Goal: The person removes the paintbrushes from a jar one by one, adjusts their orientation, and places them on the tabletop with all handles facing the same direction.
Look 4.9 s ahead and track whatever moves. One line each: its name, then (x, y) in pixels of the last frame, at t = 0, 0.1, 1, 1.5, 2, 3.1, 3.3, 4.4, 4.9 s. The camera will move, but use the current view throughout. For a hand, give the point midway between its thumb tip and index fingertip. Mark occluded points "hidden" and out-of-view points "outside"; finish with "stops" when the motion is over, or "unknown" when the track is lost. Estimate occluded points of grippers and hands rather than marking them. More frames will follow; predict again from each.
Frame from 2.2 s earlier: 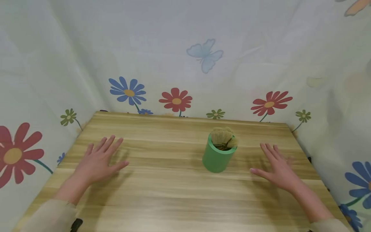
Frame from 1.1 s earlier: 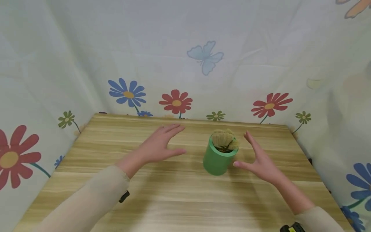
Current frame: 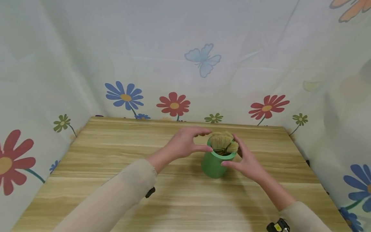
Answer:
wide paintbrush with orange handle: (219, 146) (219, 146) (221, 146) (221, 146) (221, 142) (183, 118) (171, 122) (127, 157) (125, 162)
left hand: (208, 141) (209, 141) (212, 140) (214, 138) (214, 129) (175, 103) (163, 107) (123, 134) (123, 138)

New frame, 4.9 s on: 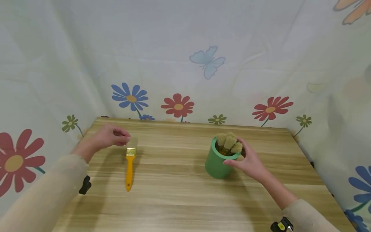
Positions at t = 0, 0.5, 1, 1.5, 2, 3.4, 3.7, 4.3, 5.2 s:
wide paintbrush with orange handle: (130, 161) (134, 161) (140, 161) stops
left hand: (128, 139) (132, 140) (134, 142) (134, 142) (131, 141) (170, 128) (187, 128) (208, 133) (216, 136)

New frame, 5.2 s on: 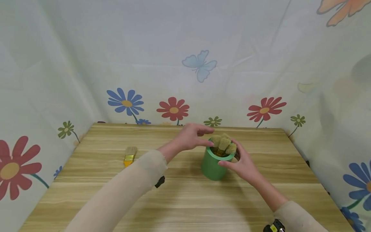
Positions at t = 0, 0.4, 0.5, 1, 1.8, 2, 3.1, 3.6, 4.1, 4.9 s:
narrow paintbrush with orange handle: (216, 145) (215, 145) (215, 145) (216, 146) (215, 144) (215, 142) (213, 138) (212, 136) (202, 125) (160, 144)
left hand: (210, 137) (212, 138) (212, 138) (213, 138) (212, 133) (212, 130) (208, 122) (206, 119) (192, 106) (156, 125)

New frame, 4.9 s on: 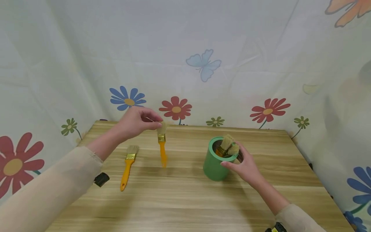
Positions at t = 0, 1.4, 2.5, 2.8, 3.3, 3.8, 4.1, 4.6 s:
narrow paintbrush with orange handle: (162, 143) (143, 163) (150, 162) stops
left hand: (159, 124) (147, 143) (151, 143) (151, 143) (149, 142) (149, 134) (161, 131) (181, 131)

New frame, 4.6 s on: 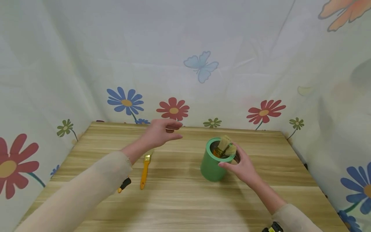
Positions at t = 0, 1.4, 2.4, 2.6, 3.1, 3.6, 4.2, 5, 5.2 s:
narrow paintbrush with orange handle: (222, 147) (221, 148) (220, 147) (219, 147) (217, 145) (216, 144) (217, 141) (196, 127) (187, 133)
left hand: (179, 132) (219, 140) (219, 138) (218, 138) (217, 136) (217, 134) (216, 123) (191, 106) (184, 111)

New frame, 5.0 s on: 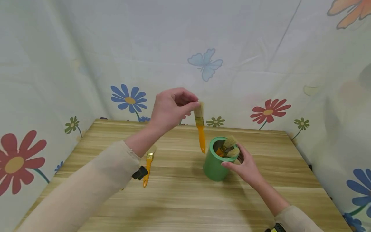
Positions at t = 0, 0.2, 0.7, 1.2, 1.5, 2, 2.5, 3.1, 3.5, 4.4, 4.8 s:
narrow paintbrush with orange handle: (200, 126) (191, 132) (174, 144) (167, 155) (166, 158) (167, 162) (167, 163) stops
left hand: (195, 104) (188, 110) (172, 122) (166, 131) (165, 135) (166, 140) (167, 141) (169, 142) (169, 143) (179, 127) (191, 128)

